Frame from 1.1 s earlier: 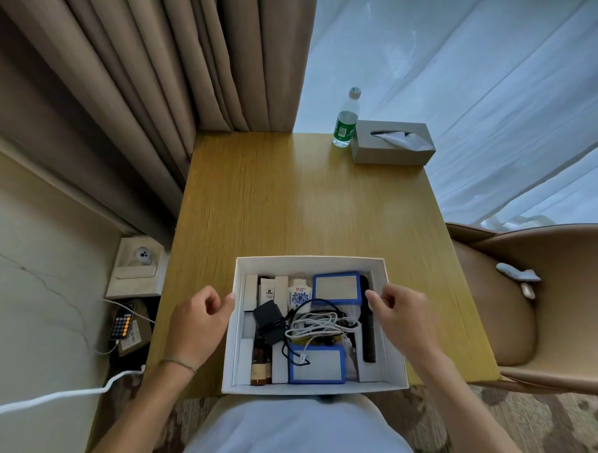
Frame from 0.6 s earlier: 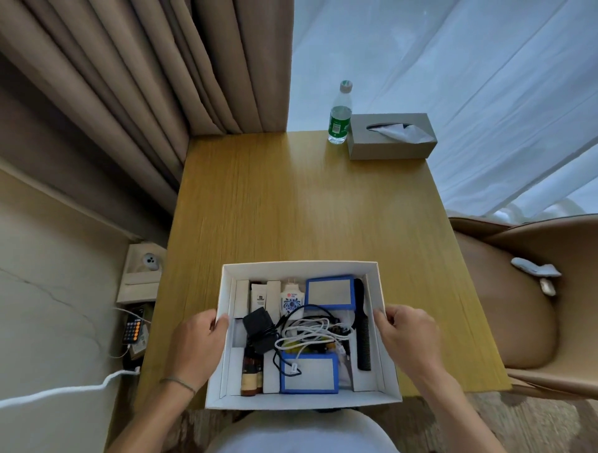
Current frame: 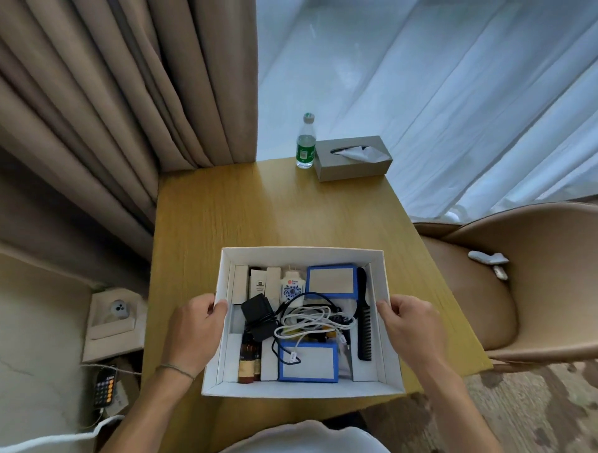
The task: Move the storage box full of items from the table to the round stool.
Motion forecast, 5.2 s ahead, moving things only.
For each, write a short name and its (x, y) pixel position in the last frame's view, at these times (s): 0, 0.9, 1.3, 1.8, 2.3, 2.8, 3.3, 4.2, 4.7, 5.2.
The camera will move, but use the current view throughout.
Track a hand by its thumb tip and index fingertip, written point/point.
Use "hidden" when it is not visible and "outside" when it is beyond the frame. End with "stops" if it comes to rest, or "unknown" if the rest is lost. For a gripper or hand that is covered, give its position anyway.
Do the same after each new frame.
white storage box filled with items: (303, 321) outside outside hidden hidden hidden hidden hidden hidden hidden
left hand: (223, 299)/(215, 325) (310, 358)/(287, 379) outside outside unknown
right hand: (380, 300)/(398, 330) outside outside unknown

